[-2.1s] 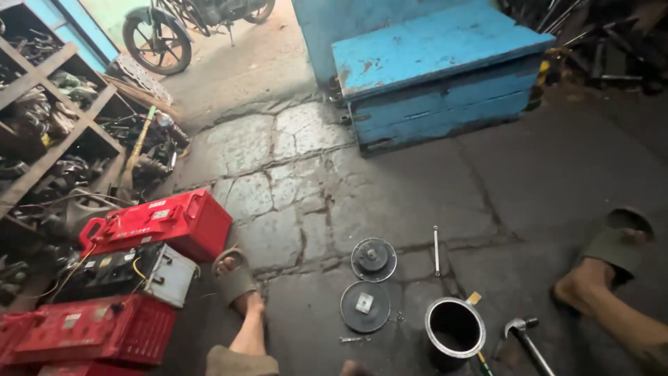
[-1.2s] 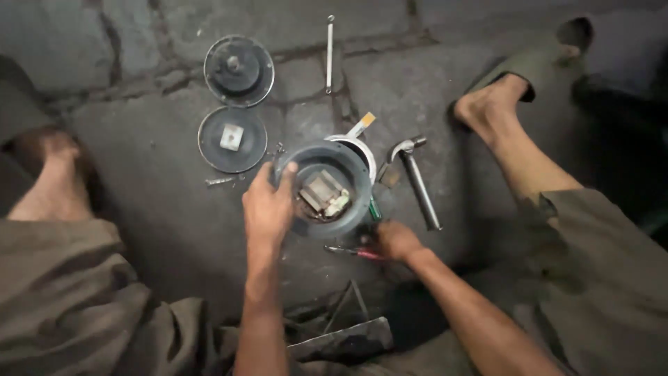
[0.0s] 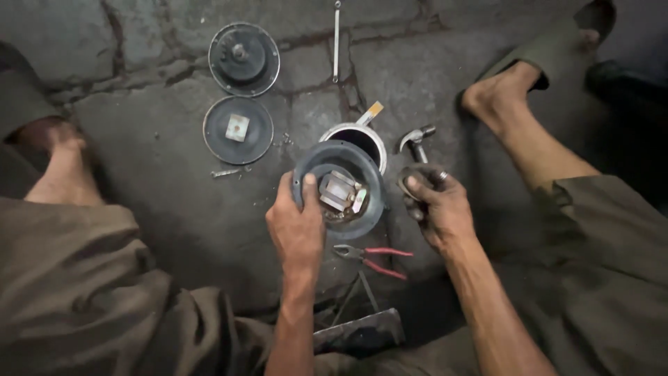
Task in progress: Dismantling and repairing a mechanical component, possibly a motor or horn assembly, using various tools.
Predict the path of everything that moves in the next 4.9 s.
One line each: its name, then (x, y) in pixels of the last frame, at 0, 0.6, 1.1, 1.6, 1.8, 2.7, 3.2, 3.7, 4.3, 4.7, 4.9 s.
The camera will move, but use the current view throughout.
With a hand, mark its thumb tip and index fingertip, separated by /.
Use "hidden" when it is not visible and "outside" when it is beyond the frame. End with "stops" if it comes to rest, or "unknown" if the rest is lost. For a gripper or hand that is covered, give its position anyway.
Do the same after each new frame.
grey horn housing with coil and bracket: (338, 190) (363, 164) (358, 159) (363, 163) (365, 155) (361, 155) (357, 147) (374, 166) (362, 172) (363, 156) (359, 154)
dark piece of sandpaper: (414, 188) (418, 185) (408, 179) (403, 173) (408, 163) (406, 160) (397, 134) (416, 179) (409, 183) (422, 177) (481, 165)
left hand: (306, 171)/(299, 166) (325, 158)/(305, 154) (337, 147)/(309, 130) (363, 145)/(330, 119) (375, 147)/(365, 108) (369, 147)/(365, 106) (368, 145)/(362, 104) (370, 146)/(367, 107) (366, 154)/(363, 115) (367, 152)/(362, 113) (392, 191)/(385, 142)
right hand: (412, 179)/(414, 168) (413, 183)/(412, 169) (411, 169)/(411, 156) (406, 160)/(413, 145) (402, 163)/(406, 154) (402, 157)/(410, 153) (397, 147)/(405, 141) (401, 152)/(406, 148) (397, 153)/(408, 149) (411, 169)/(416, 164) (467, 163)/(473, 151)

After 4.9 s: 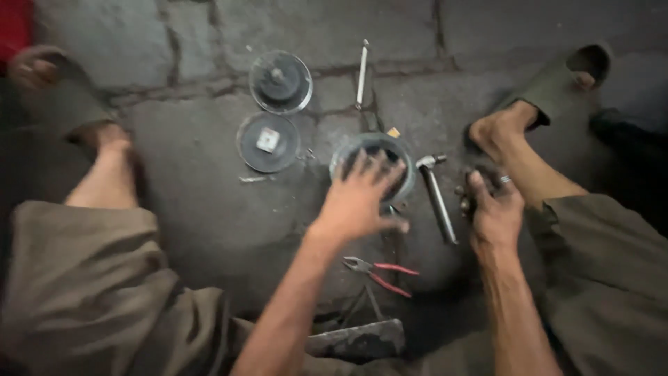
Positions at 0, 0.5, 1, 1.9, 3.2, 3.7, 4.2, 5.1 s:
grey horn housing with coil and bracket: (373, 170) (393, 255) (349, 203) (374, 174) (363, 185) (354, 186) (302, 220) (286, 210)
dark piece of sandpaper: (478, 186) (445, 196) (413, 206) (394, 207) (391, 201) (384, 190) (411, 197) (396, 197)
left hand: (399, 205)/(396, 161) (357, 225)/(350, 219) (303, 182)/(317, 182) (361, 162)/(341, 146) (358, 148)/(341, 148) (357, 160)/(340, 159) (270, 194)/(283, 193) (269, 160)/(250, 133)
right hand: (469, 186)/(475, 177) (371, 238)/(372, 234) (397, 199)/(396, 196) (385, 193)/(386, 192) (372, 183)/(389, 175) (374, 187)/(391, 178) (401, 188)/(408, 190) (395, 189)/(401, 188)

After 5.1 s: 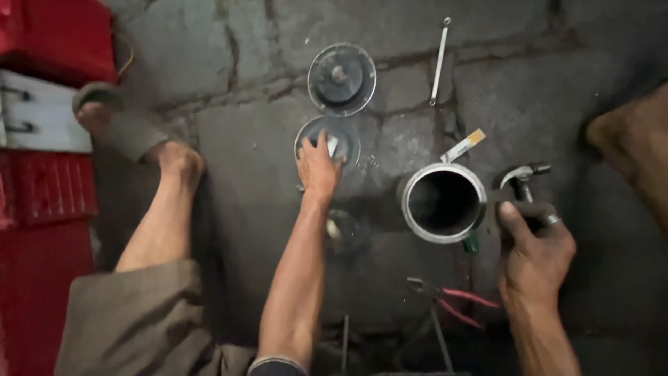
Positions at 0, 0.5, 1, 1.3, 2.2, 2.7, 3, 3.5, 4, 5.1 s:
dark piece of sandpaper: (503, 216) (507, 219) (515, 221) (525, 221) (518, 215) (508, 210) (507, 216) (502, 215) (503, 195) (502, 182)
grey diaphragm disc with square metal block: (328, 146) (331, 149) (302, 151) (282, 169) (481, 193) (476, 188) (474, 194) (469, 193) (471, 179) (472, 171)
left hand: (340, 158)/(321, 128) (337, 149)/(319, 134) (304, 152)/(298, 140) (270, 184)/(277, 168) (480, 219)/(487, 167) (476, 217)/(486, 157) (473, 215)/(481, 158) (470, 221)/(477, 165) (470, 216)/(479, 162) (470, 210)/(478, 156)
right hand: (502, 206)/(512, 205) (508, 211)/(514, 208) (519, 207)/(527, 200) (539, 201)/(538, 195) (507, 202)/(514, 198) (498, 190)/(520, 188) (495, 186)/(521, 182) (492, 192)/(517, 191) (492, 189)/(517, 185) (492, 183)/(516, 178)

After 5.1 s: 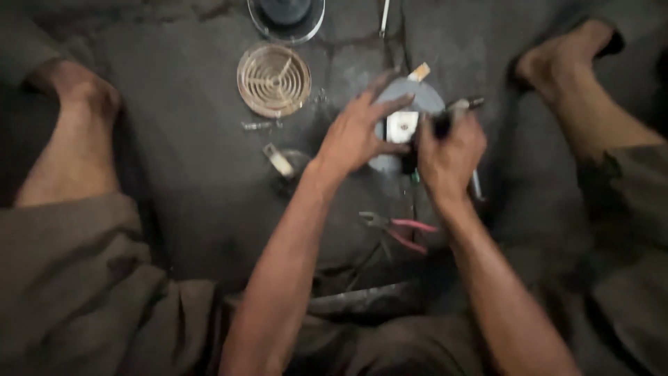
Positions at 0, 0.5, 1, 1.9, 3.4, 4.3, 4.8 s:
dark piece of sandpaper: (430, 134) (427, 143) (430, 157) (422, 135) (421, 140) stops
grey diaphragm disc with square metal block: (404, 126) (402, 138) (407, 141) (396, 132) stops

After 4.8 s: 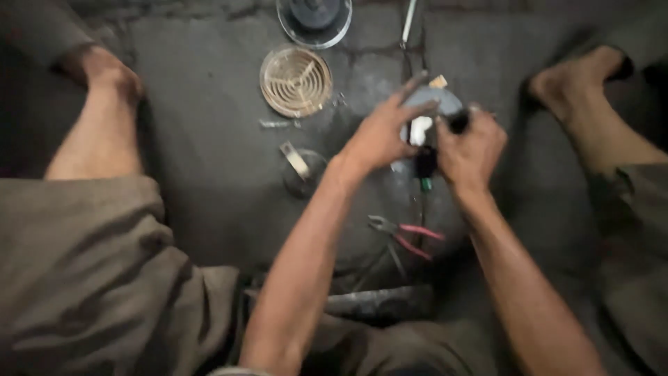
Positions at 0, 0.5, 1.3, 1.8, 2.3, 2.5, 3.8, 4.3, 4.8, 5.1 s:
dark piece of sandpaper: (440, 139) (436, 149) (427, 147) (430, 150) (429, 142) (440, 143) (454, 153) (450, 151) (449, 140) (448, 139)
left hand: (417, 159)/(439, 114) (410, 158)/(440, 94) (402, 141)/(435, 80) (407, 153)/(437, 89) (411, 161)/(448, 99) (402, 153)/(451, 104) (430, 90)/(425, 80) (431, 90)/(424, 80) (431, 100)/(426, 88) (430, 99)/(426, 85)
right hand: (439, 136)/(462, 131) (428, 131)/(447, 128) (418, 129)/(436, 118) (425, 135)/(441, 131) (439, 157)/(426, 137) (449, 156)/(433, 136) (447, 130)/(465, 128) (448, 128)/(468, 120) stops

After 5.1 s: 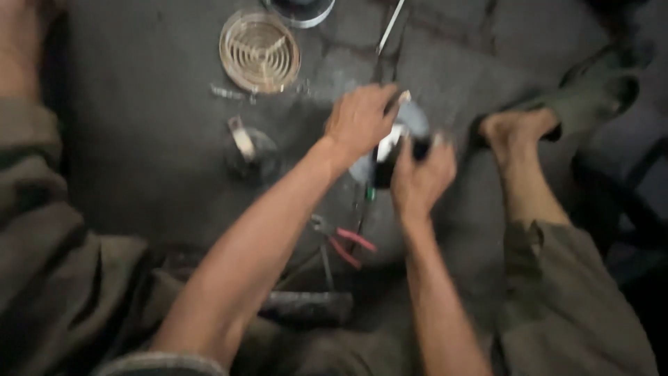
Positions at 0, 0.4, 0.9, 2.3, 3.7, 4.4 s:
dark piece of sandpaper: (402, 158) (396, 173) (401, 149) (393, 149) (382, 152) (381, 132)
grey diaphragm disc with square metal block: (389, 142) (385, 150) (386, 139) (383, 135) (378, 127) (380, 134)
left hand: (396, 115)/(395, 100) (395, 104)/(395, 90) (394, 106)/(393, 92) (393, 97)/(390, 87) (390, 78)/(383, 66) (391, 96)/(384, 86)
right hand: (404, 150)/(423, 148) (400, 144)/(422, 137) (401, 141)/(421, 140) (398, 133)/(414, 133) (380, 133)/(394, 132) (379, 129)/(394, 128)

